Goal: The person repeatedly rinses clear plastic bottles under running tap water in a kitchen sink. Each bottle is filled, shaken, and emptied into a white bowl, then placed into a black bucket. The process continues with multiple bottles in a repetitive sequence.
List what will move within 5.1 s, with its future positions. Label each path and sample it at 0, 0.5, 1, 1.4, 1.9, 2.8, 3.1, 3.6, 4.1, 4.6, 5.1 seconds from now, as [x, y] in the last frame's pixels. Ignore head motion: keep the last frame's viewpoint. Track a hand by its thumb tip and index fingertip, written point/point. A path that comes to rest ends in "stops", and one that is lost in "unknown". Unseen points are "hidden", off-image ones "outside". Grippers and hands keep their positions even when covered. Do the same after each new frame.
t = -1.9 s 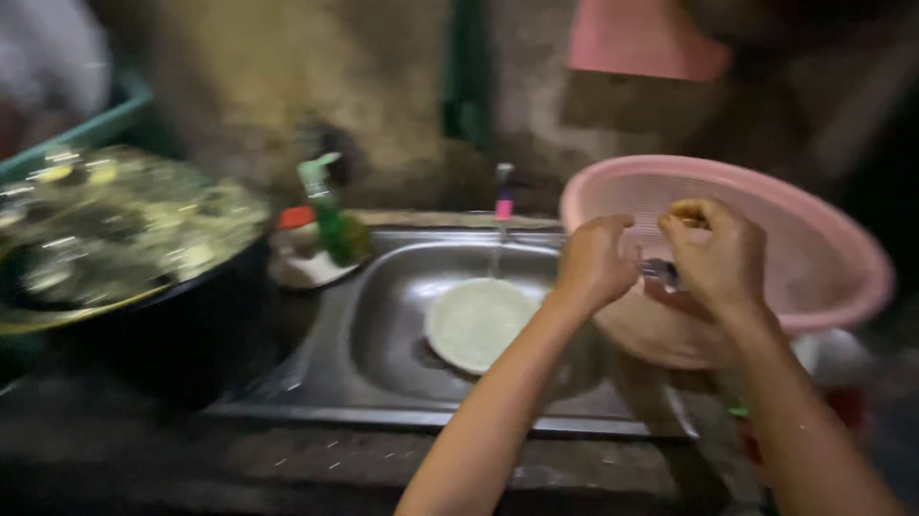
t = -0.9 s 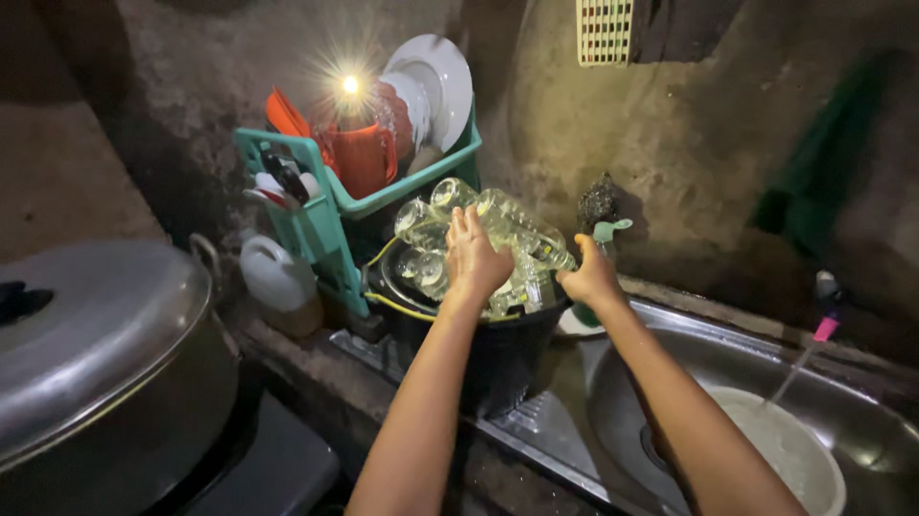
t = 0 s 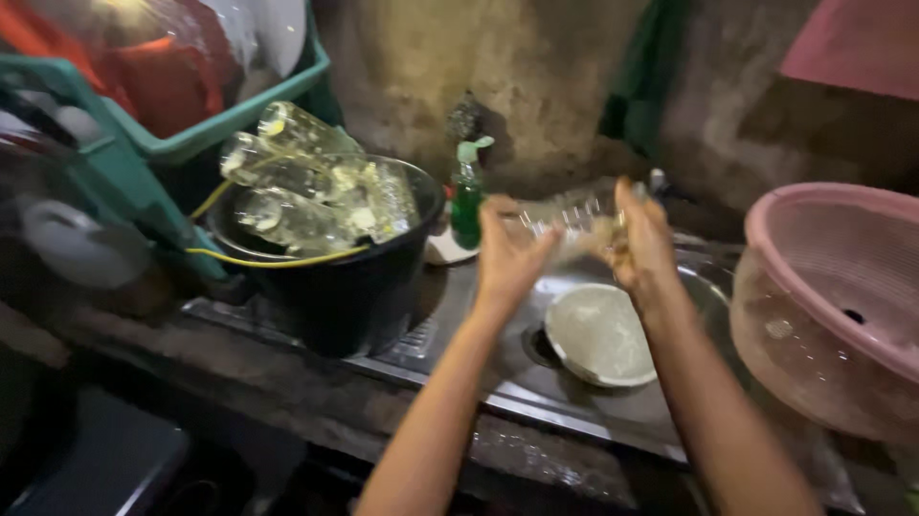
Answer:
clear plastic bottle: [563, 225] [633, 310] [603, 315] [601, 313] [620, 310] stops
left hand: [558, 224]/[512, 195] [627, 360]/[595, 320] [617, 335]/[569, 316] [608, 330]/[569, 309] [612, 335]/[593, 319] [629, 354]/[601, 316] [628, 360]/[592, 319] [629, 362]/[593, 311] [630, 360]/[592, 310] stops
right hand: [622, 189]/[618, 196] [624, 310]/[655, 295] [633, 316]/[630, 321] [647, 309]/[629, 312] [615, 328]/[618, 322] [625, 324]/[635, 307] [632, 321]/[632, 307] [629, 328]/[633, 308] [632, 325]/[633, 307] [635, 317]/[633, 304] [634, 318]/[634, 302]

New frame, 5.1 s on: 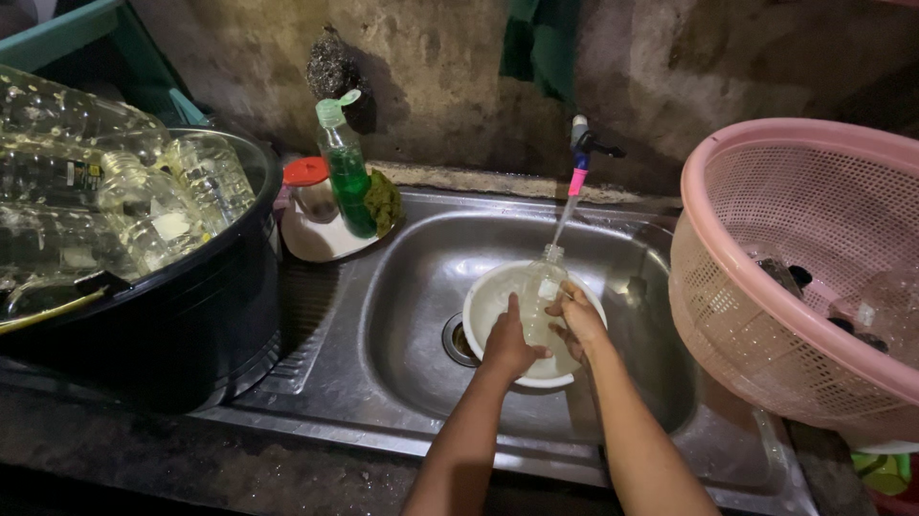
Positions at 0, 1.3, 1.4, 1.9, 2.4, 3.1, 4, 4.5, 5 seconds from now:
left hand: [551, 357]/[509, 291] [550, 354]/[510, 290] [550, 353]/[515, 290] [475, 277]/[484, 278] [452, 283]/[465, 283] [471, 278]/[483, 280] [509, 286]/[511, 286] [535, 347]/[525, 305] [533, 346]/[520, 307]
right hand: [559, 302]/[559, 282] [554, 301]/[561, 280] [547, 296]/[565, 280] [558, 281]/[550, 269] [571, 273]/[558, 268] [579, 262]/[543, 268] [536, 289]/[561, 267] [524, 309]/[567, 269] [523, 309]/[565, 270]

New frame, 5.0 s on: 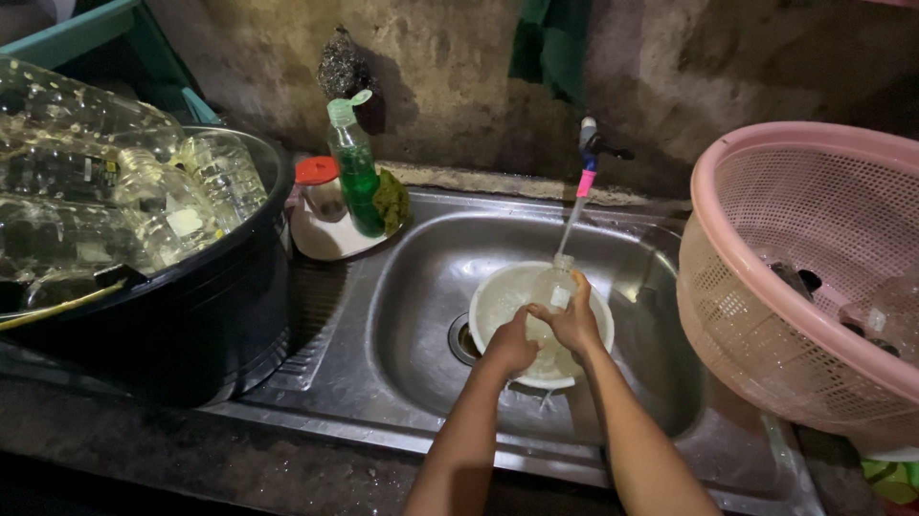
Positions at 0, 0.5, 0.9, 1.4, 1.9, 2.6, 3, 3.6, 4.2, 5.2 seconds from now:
clear plastic bottle: [551, 305] [550, 304] [550, 305] [550, 304] [548, 299] [534, 297] [523, 310] [527, 349] outside hidden
left hand: [540, 346]/[526, 308] [540, 345]/[527, 308] [540, 345]/[525, 305] [539, 345]/[527, 306] [493, 284]/[503, 292] [482, 283]/[495, 290] [484, 303]/[494, 303] [485, 344]/[492, 340] [491, 350]/[493, 345] [461, 349]/[458, 336]
right hand: [530, 309]/[572, 271] [528, 310]/[567, 268] [528, 309]/[570, 268] [528, 309]/[572, 269] [561, 278]/[572, 268] [566, 279]/[551, 269] [554, 283]/[530, 288] [567, 318]/[532, 323] outside [534, 314]/[548, 268]

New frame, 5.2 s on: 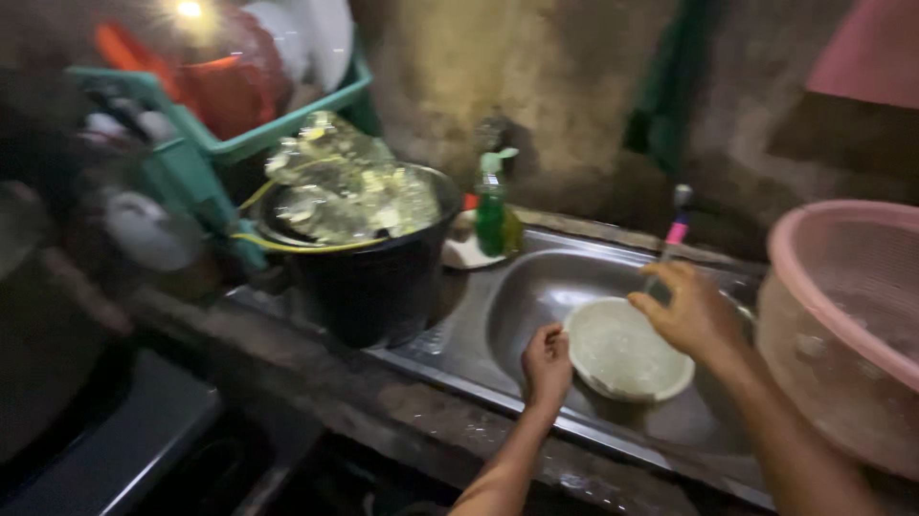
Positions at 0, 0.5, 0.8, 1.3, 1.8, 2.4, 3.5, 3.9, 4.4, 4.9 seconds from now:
clear plastic bottle: [323, 215] [323, 215] [328, 203] [337, 200] [461, 191] [587, 308] [634, 336] [631, 335] [636, 331] [640, 328]
left hand: [565, 334]/[562, 326] [326, 214]/[305, 192] [332, 223]/[280, 183] [336, 207]/[289, 188] [472, 252]/[423, 185] [614, 333]/[573, 314] [627, 393]/[606, 340] stops
right hand: [633, 300]/[645, 271] [373, 210]/[378, 189] [330, 211]/[339, 183] [344, 214]/[343, 184] [537, 165]/[494, 175] [656, 324]/[650, 333] [620, 331]/[647, 334] [616, 329]/[644, 331] [617, 323]/[660, 330] [630, 325]/[652, 320]

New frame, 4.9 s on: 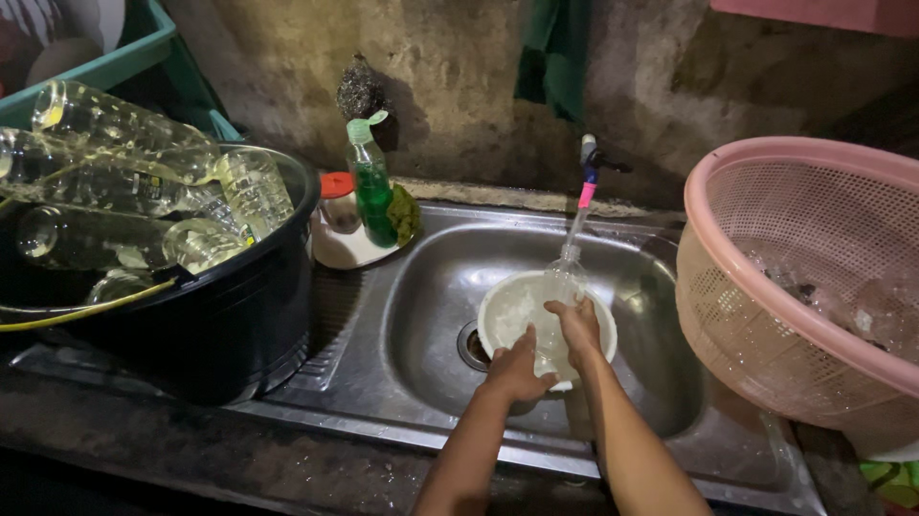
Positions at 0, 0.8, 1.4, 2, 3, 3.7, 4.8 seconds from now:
clear plastic bottle: [560, 302] [560, 298] [559, 284] [545, 292] [546, 306] [545, 316] [550, 314]
left hand: [556, 381]/[526, 323] [552, 380]/[527, 328] [465, 314]/[462, 308] [473, 308]/[475, 310] [534, 340]/[515, 306] [528, 364]/[518, 321] [534, 362]/[526, 329]
right hand: [548, 305]/[572, 293] [542, 302]/[579, 293] [577, 287]/[569, 281] [562, 286]/[544, 282] [526, 315]/[569, 283] [531, 328]/[569, 295] [537, 325]/[578, 290]

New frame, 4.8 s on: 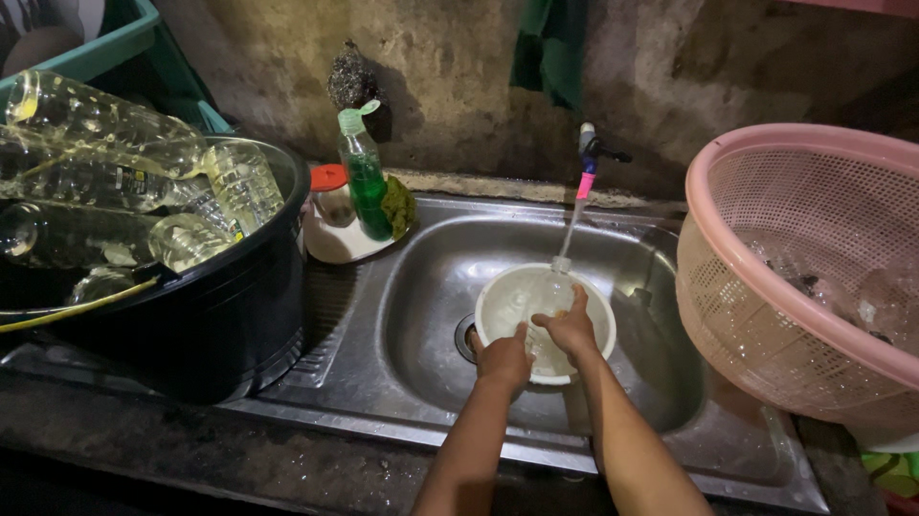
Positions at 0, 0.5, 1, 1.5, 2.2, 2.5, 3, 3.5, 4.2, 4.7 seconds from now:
clear plastic bottle: [547, 308] [546, 307] [546, 307] [545, 307] [547, 300] [535, 289] [554, 288] [539, 286] [562, 289] [551, 292]
left hand: [531, 357]/[523, 324] [530, 357]/[521, 323] [530, 358]/[521, 323] [531, 359]/[521, 324] [499, 318]/[495, 297] [471, 311]/[464, 298] [443, 320]/[439, 312] [445, 318]/[440, 311] [450, 316]/[450, 309] [457, 315]/[454, 309]
right hand: [534, 319]/[576, 284] [534, 320]/[576, 284] [533, 320]/[576, 283] [532, 320]/[575, 283] [542, 302]/[579, 281] [557, 287]/[552, 270] [565, 283]/[551, 277] [562, 287]/[550, 276] [579, 272]/[528, 292] [571, 274]/[548, 275]

